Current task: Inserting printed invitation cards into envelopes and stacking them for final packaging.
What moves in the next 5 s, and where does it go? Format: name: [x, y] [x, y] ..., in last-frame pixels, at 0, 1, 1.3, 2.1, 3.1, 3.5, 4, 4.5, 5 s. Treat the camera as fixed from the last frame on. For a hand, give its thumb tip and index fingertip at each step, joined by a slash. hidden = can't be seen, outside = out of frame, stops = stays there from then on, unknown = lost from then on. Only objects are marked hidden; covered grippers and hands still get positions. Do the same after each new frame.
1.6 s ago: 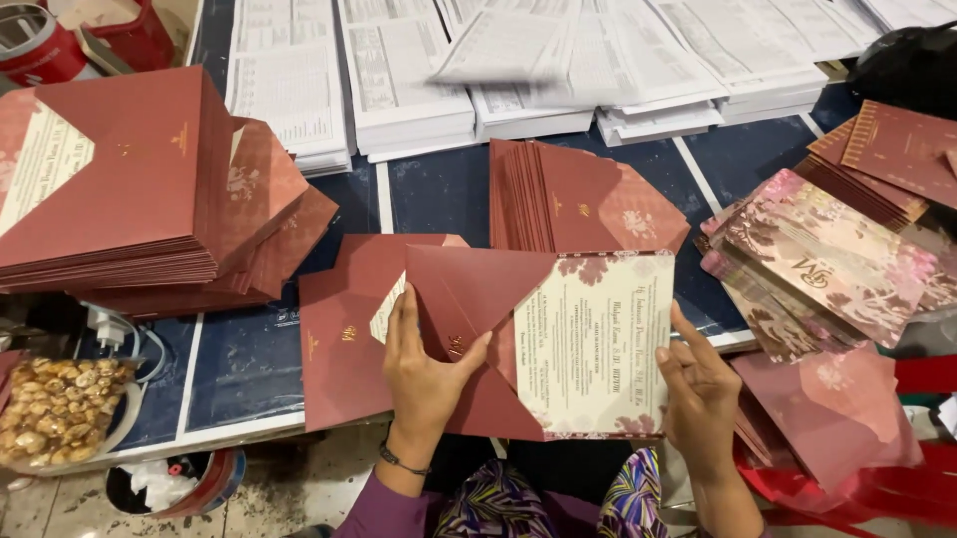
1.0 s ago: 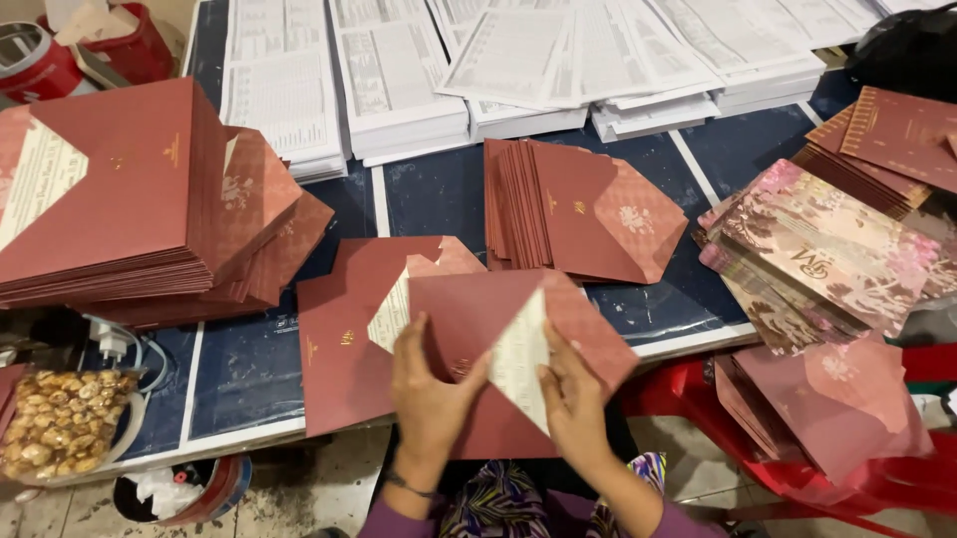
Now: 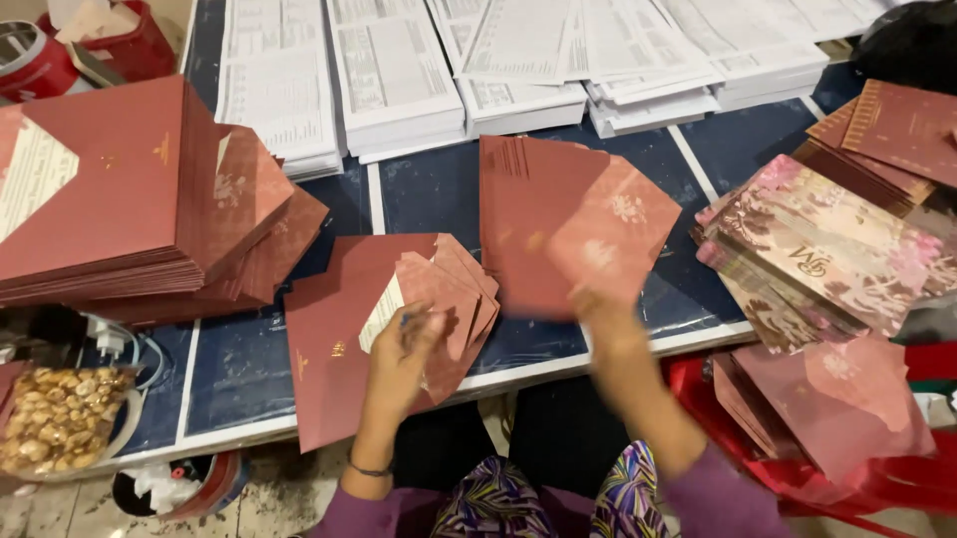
maroon envelope: [571, 247] [419, 360] [409, 361] [442, 334] [473, 336] [519, 355] [396, 333] [387, 341] [387, 341]
floral invitation card: [822, 244] [819, 241] [822, 238] [792, 231] [560, 344] [531, 360] [410, 328] [377, 341] [377, 341]
maroon envelope: hidden [596, 207] [596, 207] [596, 207] [596, 207] [596, 207] [593, 206] [541, 292] [509, 333]
left hand: [437, 322]/[433, 302] [409, 352]/[337, 318] [392, 354]/[312, 323] [421, 331]/[341, 299] [463, 338]/[382, 296] [492, 352]/[420, 308] [382, 330]/[301, 288] [445, 324]/[444, 303] [443, 344]/[438, 315]
right hand: [587, 325]/[574, 303] [807, 256]/[836, 222] [783, 254]/[827, 216] [893, 287]/[885, 252] [616, 337]/[631, 300] [543, 355]/[554, 320] [577, 287]/[602, 234] [557, 369]/[549, 342] [610, 368]/[638, 330]

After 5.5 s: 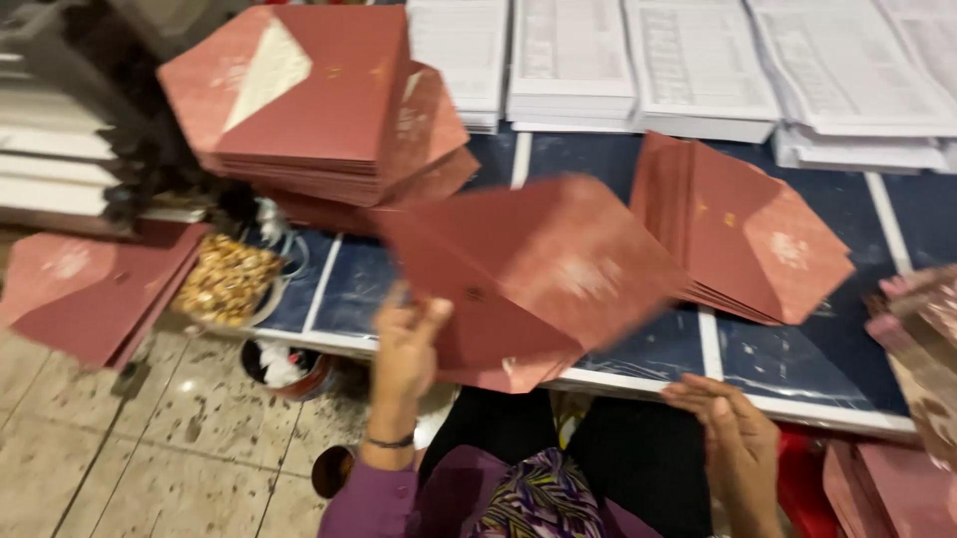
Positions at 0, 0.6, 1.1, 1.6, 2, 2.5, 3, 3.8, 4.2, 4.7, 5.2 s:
maroon envelope: [531, 276] [60, 253] [153, 167] [125, 150] [116, 161] [95, 159] [115, 171] hidden hidden hidden hidden
maroon envelope: [763, 236] [763, 236] [763, 236] [763, 236] [763, 236] [763, 236] [763, 236] [763, 236] [753, 231] [744, 229] [745, 258]
left hand: [441, 305]/[417, 291] [141, 341]/[62, 397] [209, 247]/[156, 269] [180, 235]/[107, 249] [160, 243]/[83, 243] [116, 234]/[74, 231] [160, 253]/[155, 263] [666, 261]/[633, 232] [737, 225]/[679, 151] [734, 193]/[684, 137] [706, 230]/[634, 153]
right hand: [718, 398]/[687, 382] [704, 383]/[703, 376] [702, 383]/[701, 376] [699, 383]/[700, 376] [695, 383]/[696, 376] [700, 382]/[699, 377] [702, 385]/[700, 379] outside outside outside outside

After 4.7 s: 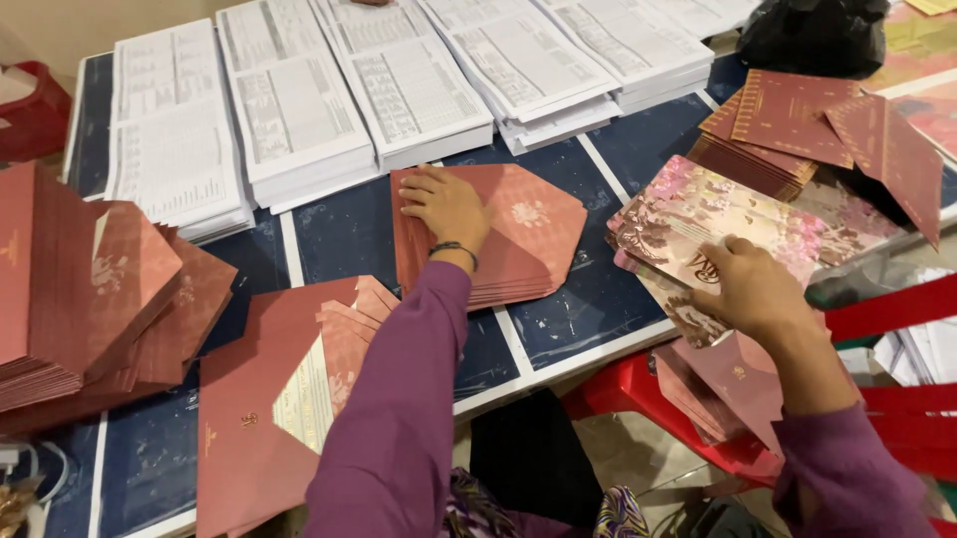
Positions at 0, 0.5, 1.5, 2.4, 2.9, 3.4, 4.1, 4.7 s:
maroon envelope: [498, 224] [459, 273] [397, 391] [175, 462] stops
floral invitation card: [725, 239] [727, 211] [455, 379] hidden hidden hidden [263, 408] [263, 408]
maroon envelope: hidden hidden [514, 259] [380, 393] [353, 407] [323, 384] [389, 369] [379, 374]
floral invitation card: hidden hidden [713, 239] [713, 239] [715, 235] [630, 282] [486, 364] [458, 368]
left hand: [485, 194]/[418, 167] [439, 253]/[351, 212] [427, 371]/[352, 325] [312, 375]/[292, 342] [336, 389]/[254, 353] [299, 379]/[194, 357] [378, 371]/[284, 345] [374, 370]/[301, 346]
right hand: [680, 297]/[704, 261] [780, 261]/[817, 222] [484, 370]/[493, 346] [628, 305]/[652, 250] [721, 273]/[731, 254] unknown

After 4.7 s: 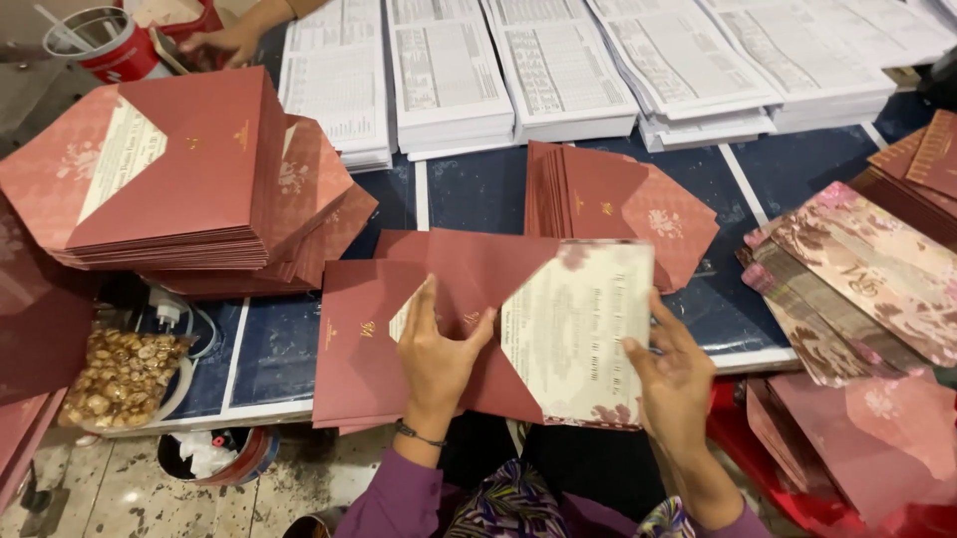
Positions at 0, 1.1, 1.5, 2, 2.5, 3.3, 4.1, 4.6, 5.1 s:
maroon envelope: [501, 321] [497, 344] [403, 359] [383, 333] [383, 333] [383, 333] [383, 333] [383, 333] hidden
floral invitation card: [579, 333] [518, 344] [419, 357] [462, 309] hidden hidden hidden hidden hidden
maroon envelope: [631, 209] [631, 209] [639, 215] [576, 292] [475, 349] [479, 349] [480, 324] [496, 328] [474, 327]
floral invitation card: [875, 269] [875, 269] [875, 269] [875, 269] [875, 269] [877, 271] [662, 292] [598, 331] [490, 324]
left hand: [494, 316]/[437, 278] [440, 320]/[407, 300] [337, 345]/[319, 354] [454, 300]/[411, 278] [445, 328]/[376, 276] [449, 335]/[392, 293] [476, 305]/[382, 262] [503, 316]/[417, 267] [463, 323]/[379, 283]
right hand: [618, 345]/[645, 298] [564, 344]/[569, 310] [615, 299]/[634, 244] [556, 377]/[552, 353] [873, 245]/[928, 216] [834, 307]/[842, 293] [714, 334]/[757, 283] [645, 345]/[670, 298] [589, 313]/[615, 276]

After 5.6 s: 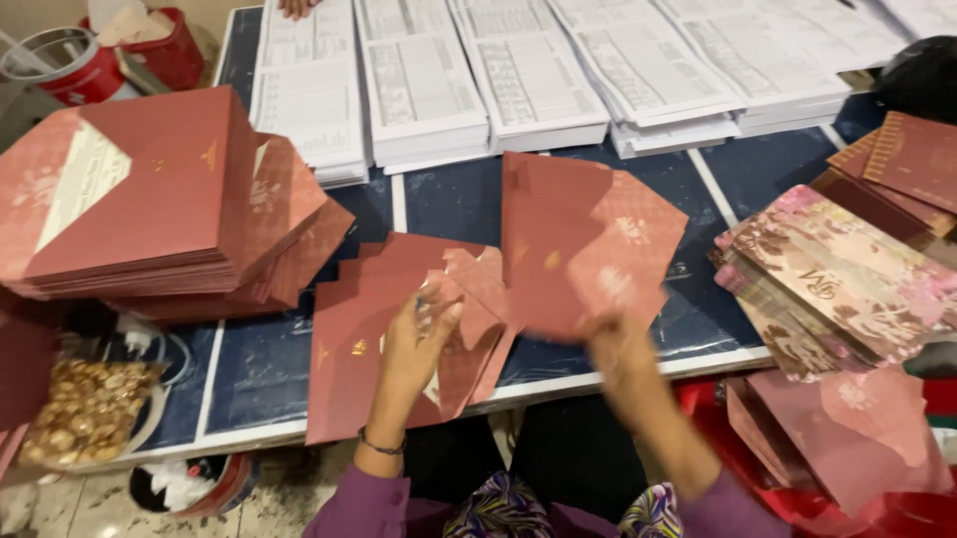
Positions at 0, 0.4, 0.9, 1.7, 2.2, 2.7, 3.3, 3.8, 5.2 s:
maroon envelope: [580, 269] [486, 350] [450, 356] [428, 319] [430, 318] [476, 333] [406, 346] [371, 345] [371, 345]
floral invitation card: [840, 269] [840, 269] [854, 259] [579, 326] [572, 328] [550, 345] [404, 342] [393, 330] [393, 330]
maroon envelope: hidden [600, 213] [600, 213] [600, 213] [600, 213] [600, 213] [602, 228] [602, 233] [686, 266]
left hand: [458, 307]/[438, 284] [428, 322]/[402, 282] [427, 340]/[355, 297] [449, 318]/[352, 277] [459, 315]/[362, 269] [497, 335]/[408, 287] [397, 324]/[323, 292] [482, 329]/[464, 304] [505, 232]/[489, 241]
right hand: [590, 343]/[583, 329] [706, 325]/[736, 268] [867, 287]/[851, 268] [630, 341]/[658, 294] [623, 336]/[646, 287] [568, 351]/[594, 305] [606, 308]/[608, 264] [607, 308]/[623, 266] [718, 369]/[715, 361]

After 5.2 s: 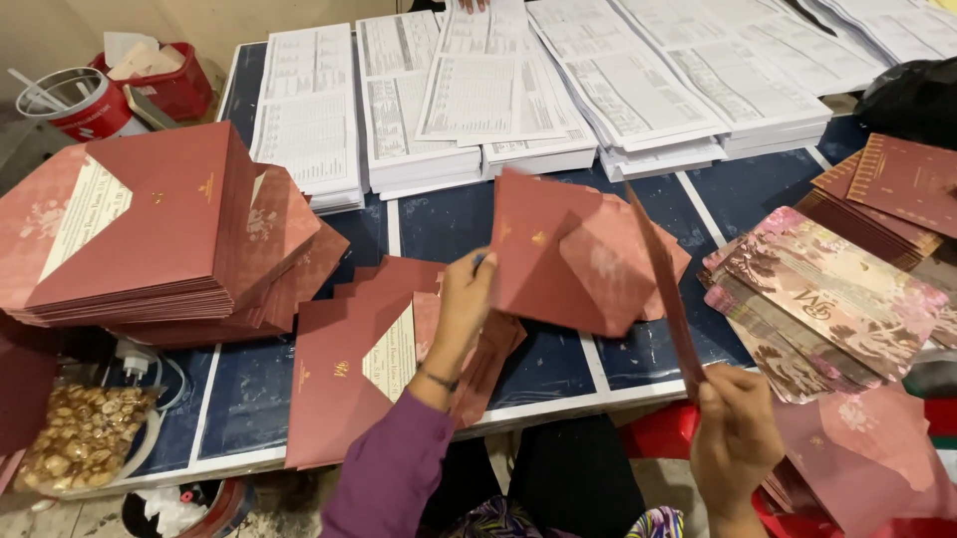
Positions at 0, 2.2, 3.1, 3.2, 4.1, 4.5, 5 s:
maroon envelope: [665, 291] [458, 334] [483, 377] [450, 369] [376, 373] hidden hidden
floral invitation card: [834, 291] [603, 336] [503, 380] [470, 368] [421, 358] hidden hidden
maroon envelope: [571, 254] [534, 249] [534, 249] [534, 249] [512, 298] [438, 380] [441, 381]
left hand: [493, 258]/[478, 267] [450, 333]/[365, 299] [464, 370]/[389, 335] [439, 364]/[362, 331] [388, 335]/[408, 325] [371, 359]/[353, 340] [416, 374]/[347, 323]
right hand: [705, 393]/[701, 384] [656, 367]/[672, 345] [522, 394]/[529, 353] [518, 399]/[518, 361] [590, 391]/[566, 371] [753, 295]/[793, 256] [791, 298]/[831, 278]

